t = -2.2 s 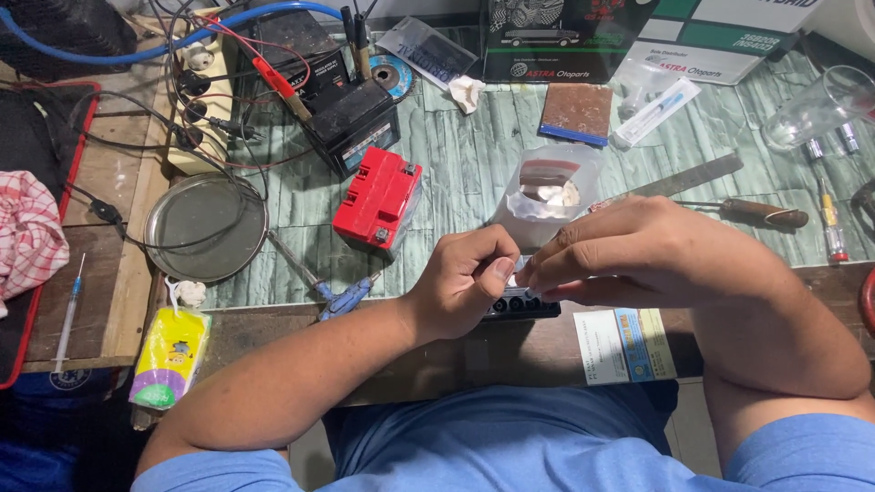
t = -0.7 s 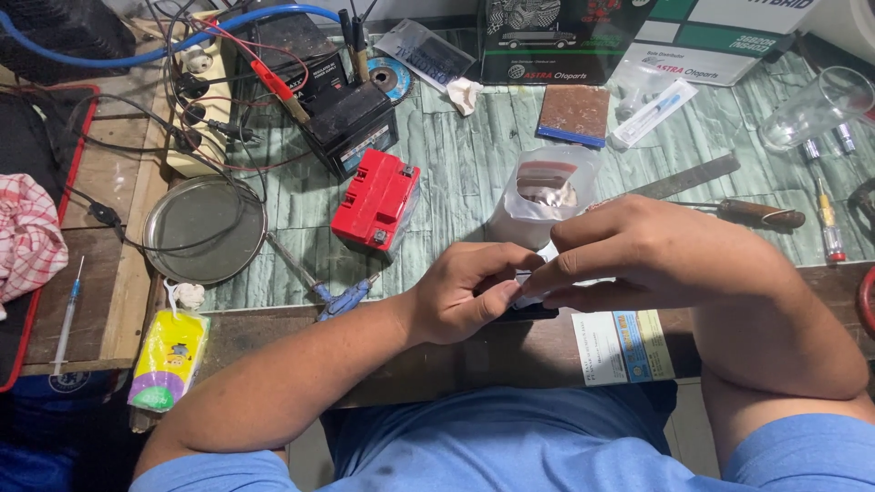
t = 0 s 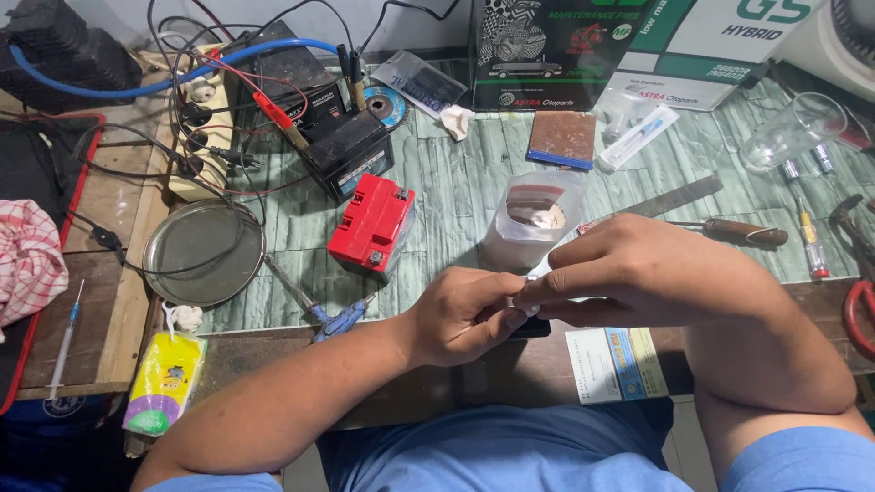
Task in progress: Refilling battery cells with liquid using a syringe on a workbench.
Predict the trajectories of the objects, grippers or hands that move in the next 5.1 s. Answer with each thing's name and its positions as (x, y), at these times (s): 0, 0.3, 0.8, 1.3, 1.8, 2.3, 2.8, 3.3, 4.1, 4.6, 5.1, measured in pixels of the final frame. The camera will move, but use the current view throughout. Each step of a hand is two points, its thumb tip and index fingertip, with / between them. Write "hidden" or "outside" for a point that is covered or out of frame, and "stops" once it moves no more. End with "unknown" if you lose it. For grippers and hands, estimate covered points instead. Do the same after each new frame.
right hand: (549, 313)/(528, 303) (589, 302)/(554, 280) (554, 314)/(512, 312) (548, 317)/(528, 307) (552, 309)/(536, 304) (550, 302)/(545, 301) (546, 309)/(547, 299) (552, 310)/(549, 298) (555, 306)/(540, 295) (556, 308)/(539, 292) (548, 318)/(524, 299)

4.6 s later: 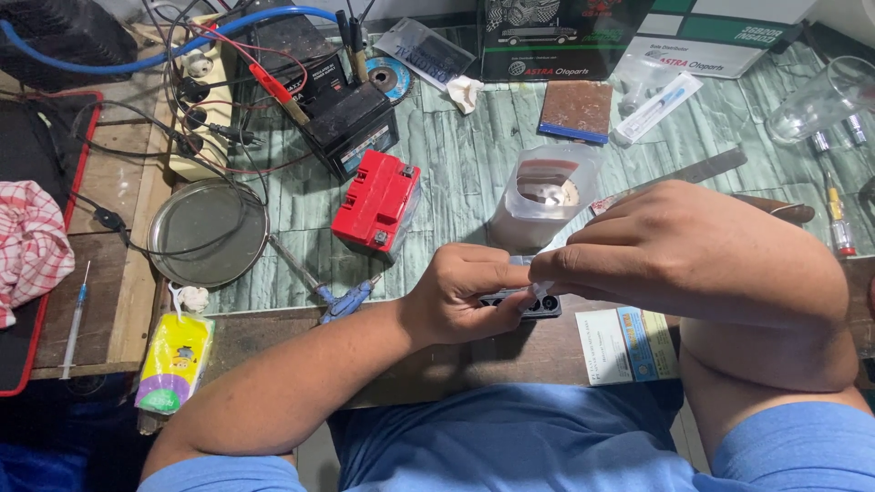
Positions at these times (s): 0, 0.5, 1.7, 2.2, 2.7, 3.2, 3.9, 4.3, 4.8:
clear syringe with blue needle: (541, 288) (541, 286) (532, 297) (700, 142) (627, 131) (623, 128) (612, 137) (607, 140) (614, 150)
left hand: (527, 299)/(544, 284) (528, 295)/(546, 276) (507, 304)/(485, 288) (492, 288)/(479, 287) (499, 291)/(483, 290) stops
right hand: (567, 291)/(549, 274) (559, 301)/(534, 282) (544, 301)/(537, 311) (811, 83)/(699, 129) (687, 87)/(630, 124) (678, 90)/(634, 118) (655, 112)/(631, 121) (643, 118)/(632, 125) (663, 122)/(643, 134)

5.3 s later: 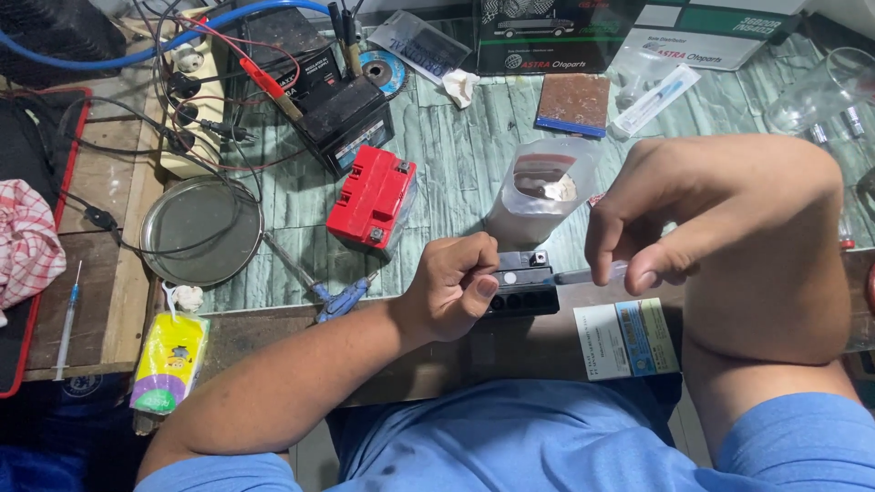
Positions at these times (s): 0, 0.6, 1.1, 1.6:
clear syringe with blue needle: (585, 276) (556, 295) (545, 295) (533, 294)
left hand: (492, 281)/(478, 285) (494, 280)/(487, 287) (499, 281)/(487, 284) (508, 283)/(497, 283)
right hand: (641, 286)/(607, 285) (592, 310)/(573, 310) (571, 308)/(558, 311) (550, 313)/(553, 279)

